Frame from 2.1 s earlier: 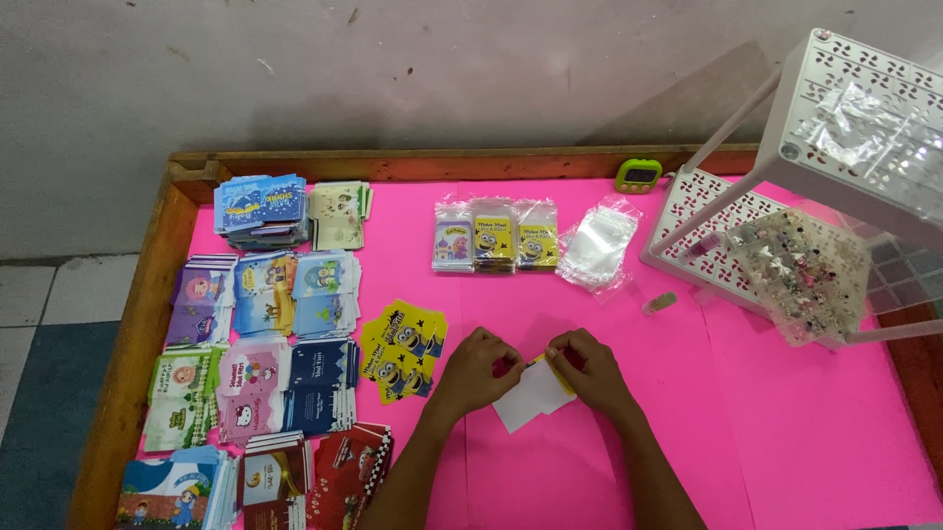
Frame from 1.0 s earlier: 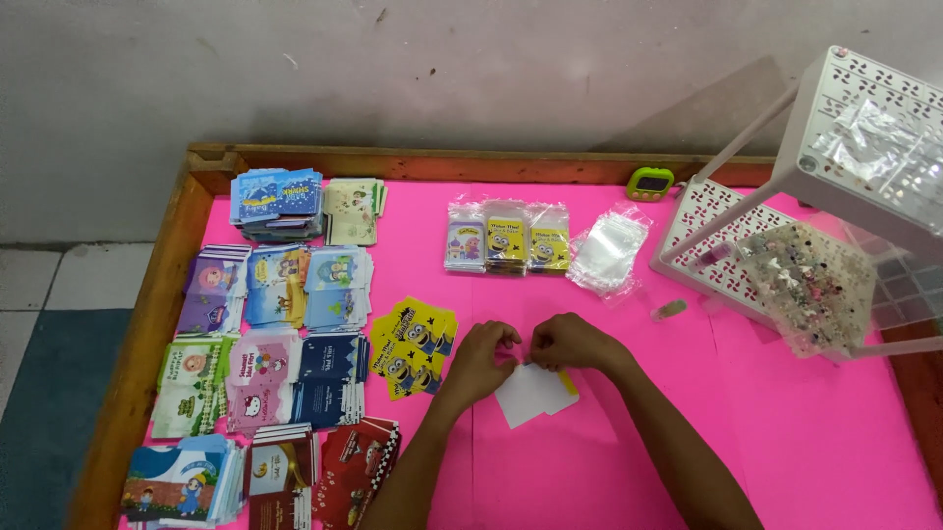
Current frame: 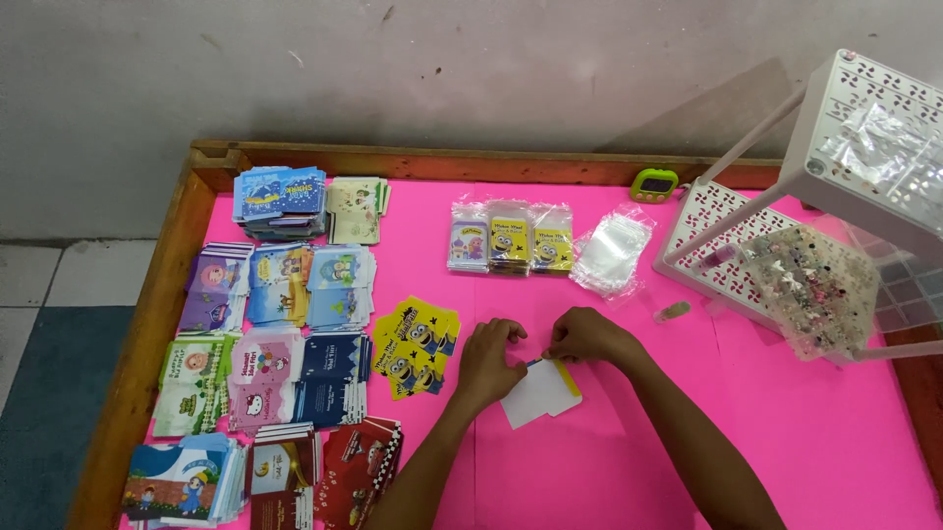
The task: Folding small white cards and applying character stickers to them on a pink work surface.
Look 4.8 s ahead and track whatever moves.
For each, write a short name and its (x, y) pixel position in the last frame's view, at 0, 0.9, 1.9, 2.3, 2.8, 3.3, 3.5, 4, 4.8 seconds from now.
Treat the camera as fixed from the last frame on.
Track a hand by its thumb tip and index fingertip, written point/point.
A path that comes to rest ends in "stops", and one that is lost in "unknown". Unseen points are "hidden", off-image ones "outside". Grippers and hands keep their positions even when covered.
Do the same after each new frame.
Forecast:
yellow Minion paper envelope with white inside: (539, 393) (539, 391) (541, 395) (540, 398) (541, 395) (542, 399) (542, 397) (541, 394) (529, 328)
left hand: (518, 366)/(523, 338) (520, 368)/(521, 341) (519, 368)/(522, 340) (525, 366)/(523, 341) (520, 369)/(523, 341) (521, 369)/(523, 341) (521, 370)/(524, 342) (520, 369)/(523, 342) (502, 325)/(490, 311)
right hand: (552, 355)/(563, 355) (563, 348)/(579, 346) (566, 353)/(573, 352) (540, 365)/(547, 364) (566, 355)/(576, 354) (536, 369)/(550, 366) (542, 366)/(556, 363) (568, 352)/(580, 352) (567, 337)/(563, 319)

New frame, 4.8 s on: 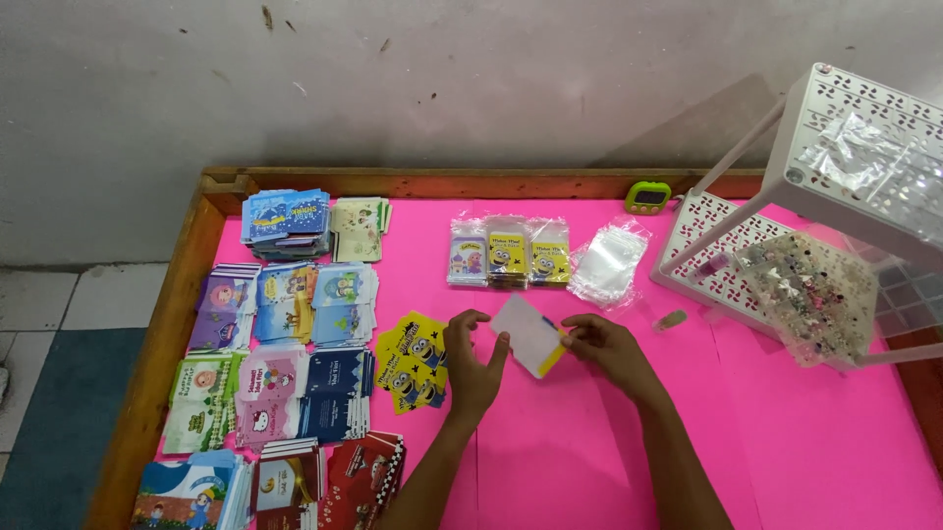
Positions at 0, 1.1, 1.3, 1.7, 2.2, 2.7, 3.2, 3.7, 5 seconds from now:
left hand: (501, 333)/(488, 319) (532, 358)/(530, 353) (534, 359)/(529, 356) (530, 360)/(526, 355) (519, 350)/(519, 346) (523, 348)/(521, 347) (526, 351)/(514, 331) (516, 344)/(516, 342) (507, 341)/(510, 341)
right hand: (565, 343)/(562, 326) (550, 348)/(551, 343) (558, 342)/(559, 340) (560, 338)/(560, 324) (553, 340)/(558, 324) (548, 352)/(538, 334) (542, 352)/(540, 340) (536, 348)/(537, 340) (534, 358)/(536, 349)

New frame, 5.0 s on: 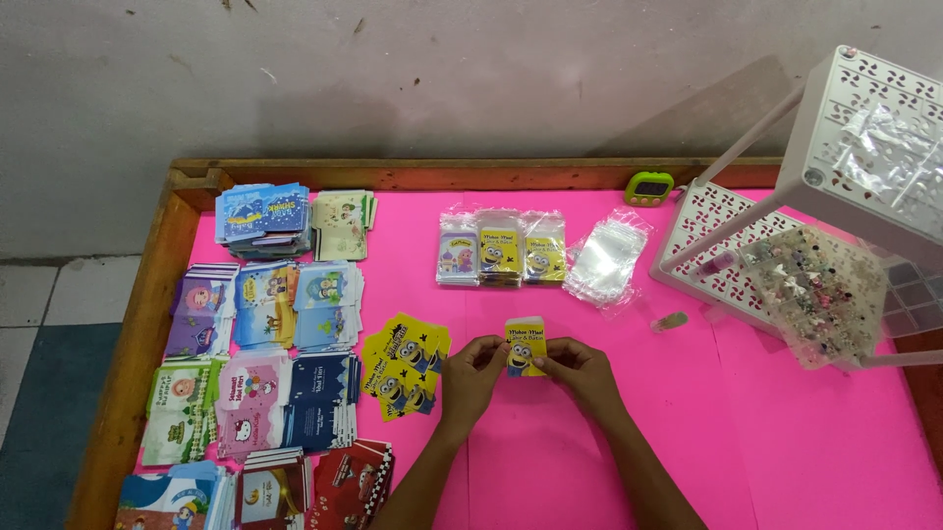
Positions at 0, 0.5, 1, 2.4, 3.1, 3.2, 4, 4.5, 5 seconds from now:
yellow Minion paper envelope with white inside: (526, 347) (523, 346) (518, 343) (534, 358) (537, 369) (534, 366) (542, 378) stops
left hand: (503, 347)/(507, 346) (500, 346)/(504, 346) (497, 344)/(501, 343) (510, 353)/(514, 350) (518, 357)/(512, 349) stops
right hand: (532, 363)/(535, 353) (532, 365)/(537, 354) (534, 368)/(539, 342) (539, 348)/(544, 356) (547, 348)/(543, 347) (548, 348)/(540, 344) (538, 356)/(538, 352) (535, 360)/(543, 364) (557, 356)/(566, 360)

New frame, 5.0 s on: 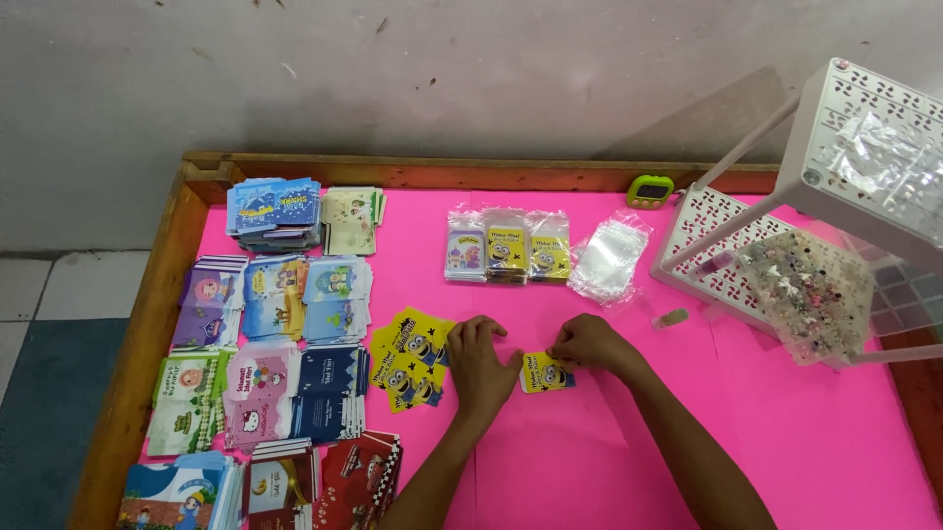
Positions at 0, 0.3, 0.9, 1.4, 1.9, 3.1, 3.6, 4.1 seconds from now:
left hand: (517, 354)/(503, 337) (517, 353)/(502, 337) (518, 353)/(504, 338) (518, 354)/(504, 338) (518, 352)/(506, 338) (530, 392)/(530, 377) (519, 398)/(527, 381) (520, 397)/(525, 384)
right hand: (555, 352)/(563, 356) (573, 352)/(583, 355) (540, 355)/(550, 359) (548, 353)/(561, 357) (573, 346)/(579, 345) (559, 373)/(561, 371) (534, 368)/(545, 378) (574, 366)/(583, 373)

